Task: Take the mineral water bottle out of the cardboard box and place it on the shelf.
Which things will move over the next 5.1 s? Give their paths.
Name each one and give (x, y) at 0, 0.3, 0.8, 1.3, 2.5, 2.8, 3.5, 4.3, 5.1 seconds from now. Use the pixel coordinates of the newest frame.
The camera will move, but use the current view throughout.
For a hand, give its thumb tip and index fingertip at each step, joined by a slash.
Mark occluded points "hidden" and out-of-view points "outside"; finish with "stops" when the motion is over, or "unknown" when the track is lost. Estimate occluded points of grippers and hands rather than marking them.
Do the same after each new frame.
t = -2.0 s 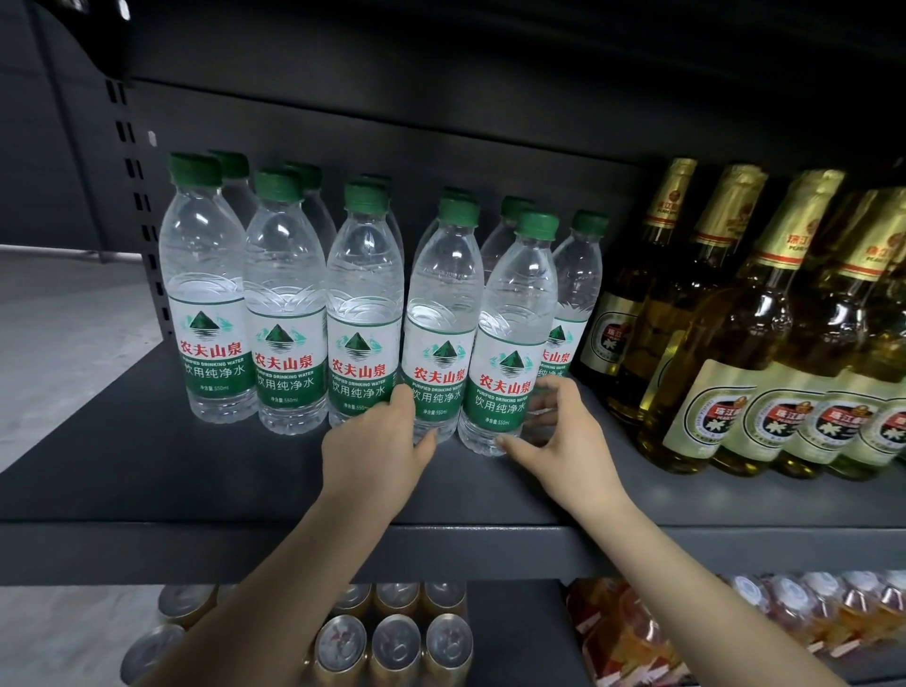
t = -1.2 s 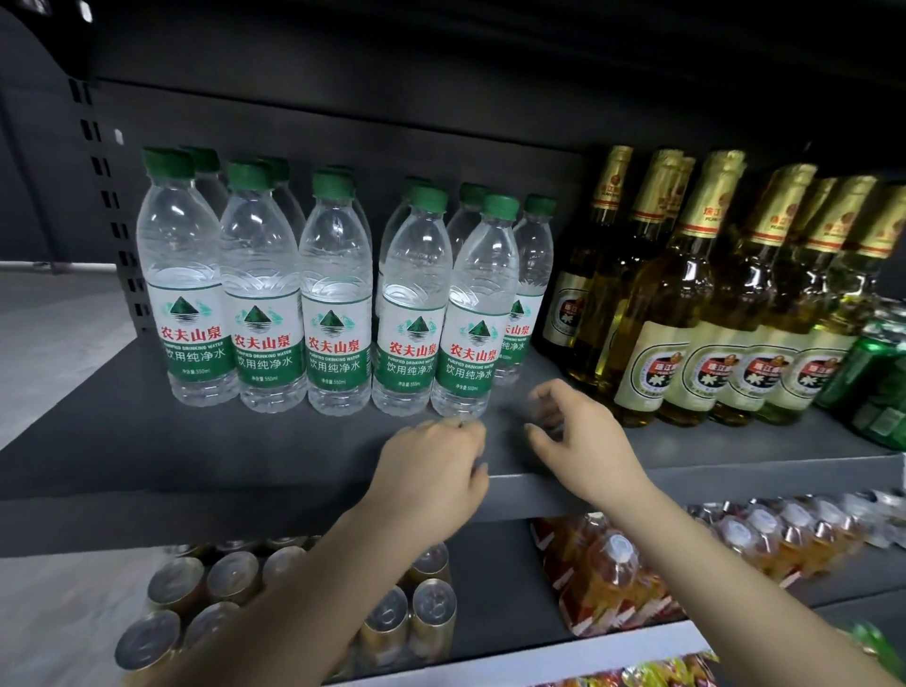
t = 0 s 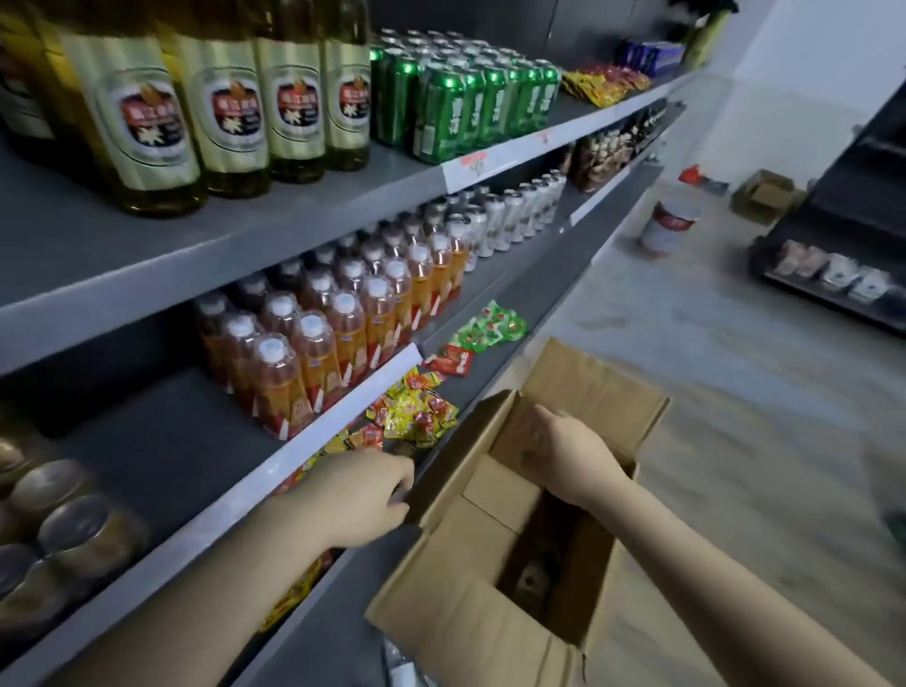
clear water bottle with green cap: (534, 581) (534, 581) (534, 581) (534, 581) (511, 571) (509, 568) (513, 572) (526, 516) (528, 448)
left hand: (413, 490)/(412, 477) (449, 521)/(446, 517) (470, 545)/(469, 546) (483, 538)/(479, 540) (476, 525)/(472, 526) (476, 524)/(473, 523) (478, 518)/(474, 516) (477, 502)/(475, 499) (496, 519)/(481, 460)
right hand: (519, 450)/(518, 408) (560, 492)/(551, 466) (558, 542)/(546, 517) (542, 564)/(537, 540) (509, 588)/(496, 560) (505, 582)/(488, 560) (511, 568)/(491, 555) (528, 537)/(525, 500) (520, 482)/(525, 424)

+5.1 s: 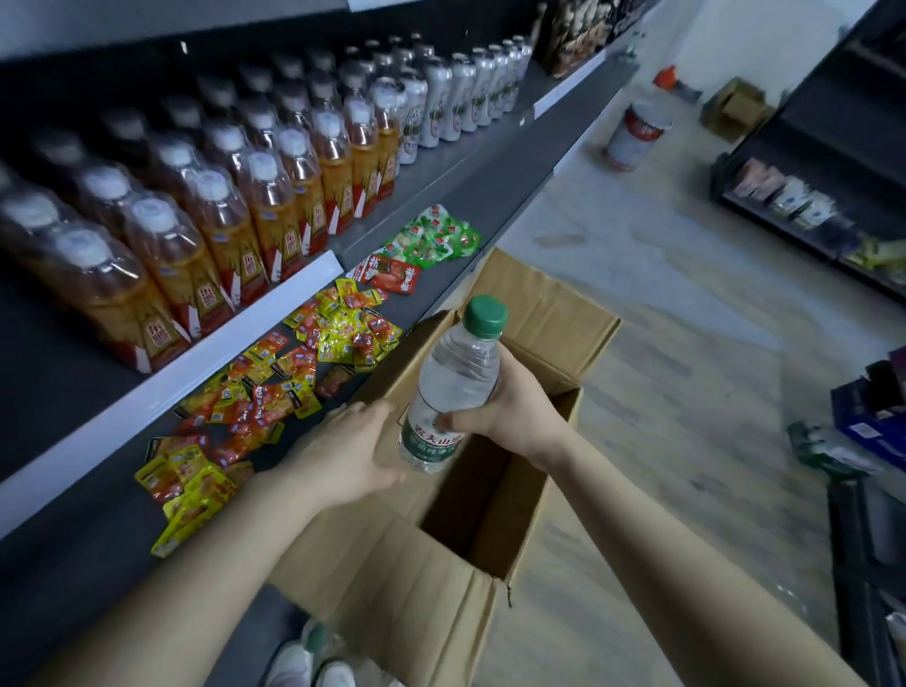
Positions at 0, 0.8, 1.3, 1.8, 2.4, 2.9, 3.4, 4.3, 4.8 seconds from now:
clear water bottle with green cap: (453, 385) (292, 335) outside hidden hidden hidden hidden hidden hidden
left hand: (410, 471)/(399, 398) (345, 486)/(296, 385) (93, 459)/outside outside unknown
right hand: (441, 426)/(453, 355) (304, 396)/(282, 309) outside unknown

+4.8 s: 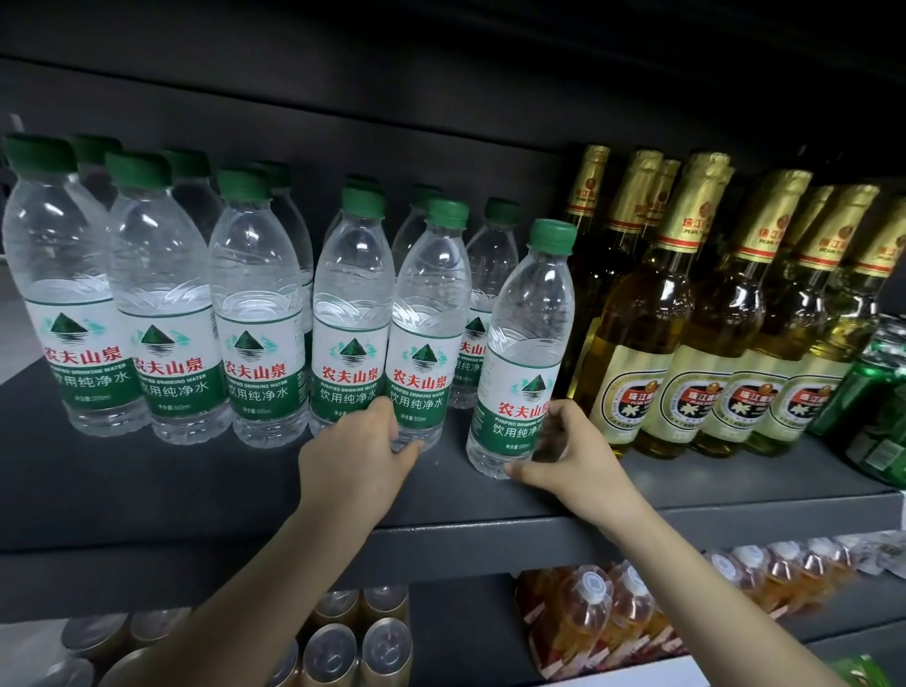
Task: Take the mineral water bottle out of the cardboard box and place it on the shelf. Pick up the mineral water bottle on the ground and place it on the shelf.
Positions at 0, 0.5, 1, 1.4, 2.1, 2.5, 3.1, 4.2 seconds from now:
clear water bottle with green cap: (521, 351) (508, 345) (501, 340) (494, 339) (492, 342) (491, 344) (491, 344) hidden
left hand: (423, 426)/(392, 428) (422, 425)/(393, 429) (421, 424)/(392, 427) (421, 424)/(390, 425) (418, 428)/(404, 431) (424, 487)/(417, 477) outside/(414, 657) outside
right hand: (500, 468)/(526, 417) (480, 455)/(521, 418) (472, 452)/(514, 416) (465, 448)/(507, 410) (483, 444)/(513, 426) (486, 471)/(494, 461) (553, 642)/(561, 632) outside

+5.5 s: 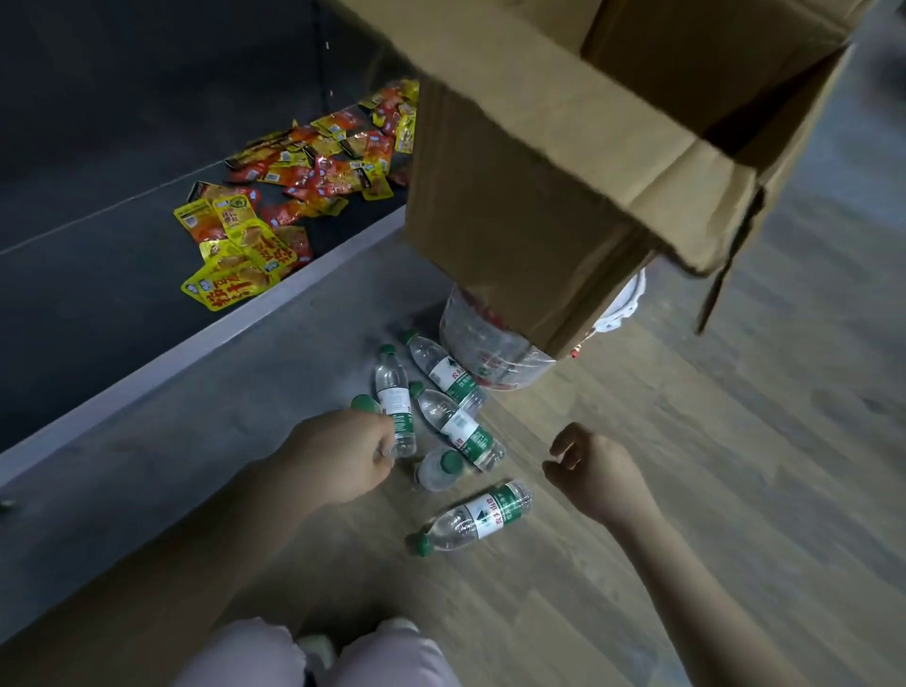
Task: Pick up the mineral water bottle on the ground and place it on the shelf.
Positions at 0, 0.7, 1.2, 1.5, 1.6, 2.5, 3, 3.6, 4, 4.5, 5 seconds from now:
clear water bottle with green cap: (439, 469) (439, 469) (436, 473) (437, 473) (441, 471) (314, 339) hidden hidden hidden hidden hidden
left hand: (398, 444)/(393, 438) (396, 475)/(394, 463) (405, 470)/(404, 458) (408, 472)/(406, 456) (408, 468)/(406, 452) (236, 391)/(252, 344) unknown
right hand: (547, 463)/(550, 451) (453, 488)/(466, 447) (438, 490)/(443, 450) (438, 488)/(447, 455) (441, 486)/(450, 454) (303, 382)/(357, 327) unknown

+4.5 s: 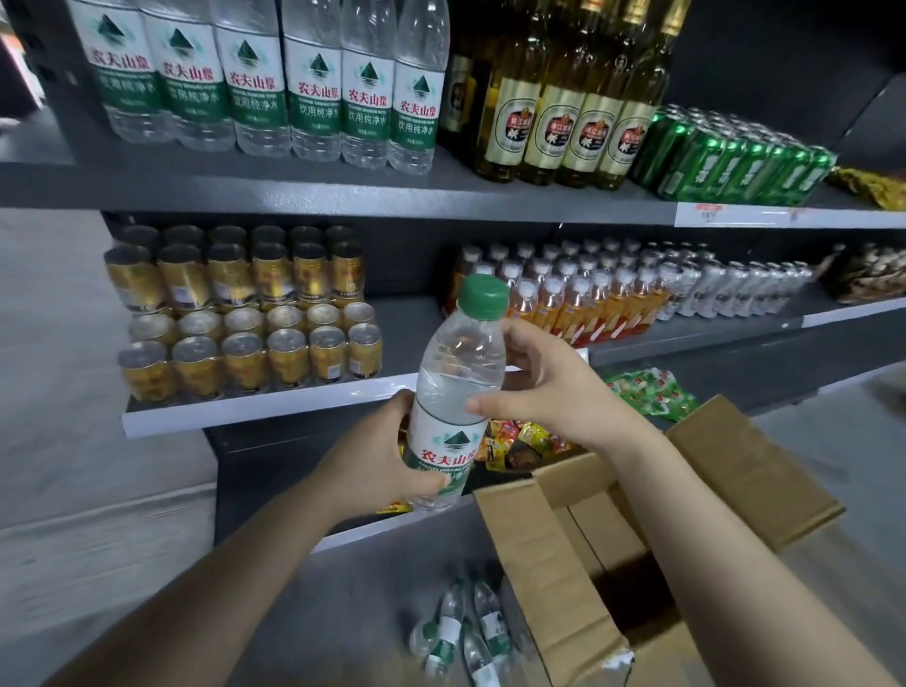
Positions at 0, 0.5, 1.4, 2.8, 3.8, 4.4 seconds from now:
clear water bottle with green cap: (456, 394) (380, 319) (258, 128) (204, 53) (221, 70) (195, 66)
left hand: (456, 483)/(442, 404) (384, 401)/(382, 329) (247, 212)/(236, 179) (178, 139)/(169, 117) (219, 153)/(194, 112) (194, 152)/(171, 102)
right hand: (461, 406)/(463, 344) (371, 320)/(379, 265) (217, 82)/(242, 50) (176, 8)/outside (243, 137)/(241, 101) (219, 132)/(217, 94)

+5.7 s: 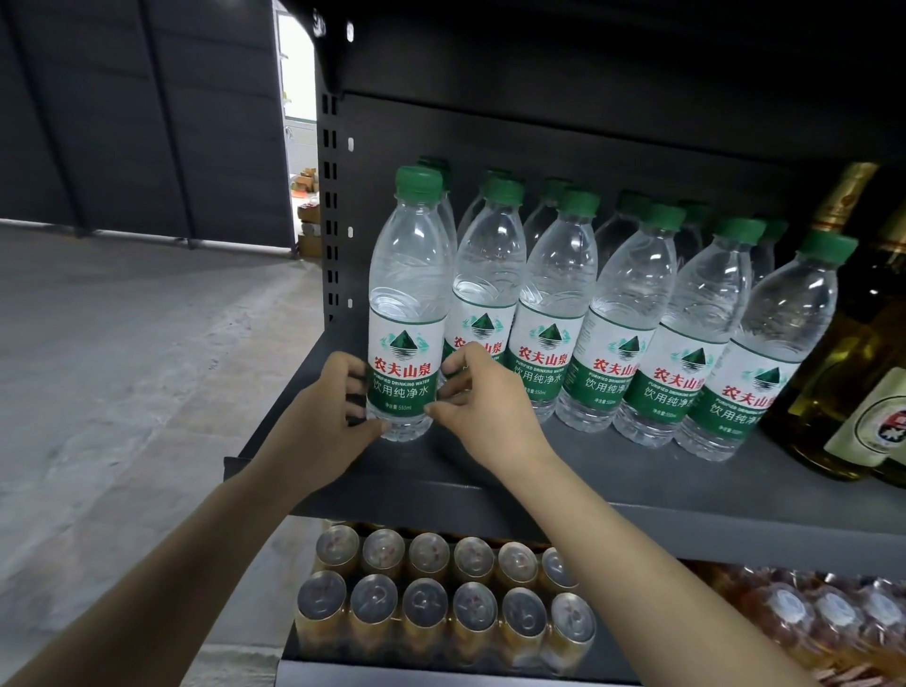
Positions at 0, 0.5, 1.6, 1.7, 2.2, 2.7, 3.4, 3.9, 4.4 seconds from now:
left hand: (391, 421)/(372, 375) (390, 422)/(366, 385) (514, 593)/(523, 569) (513, 634)/(526, 615) outside outside outside outside outside
right hand: (424, 406)/(441, 374) (435, 401)/(441, 372) (623, 542)/(622, 499) (645, 582)/(643, 535) outside outside outside outside outside

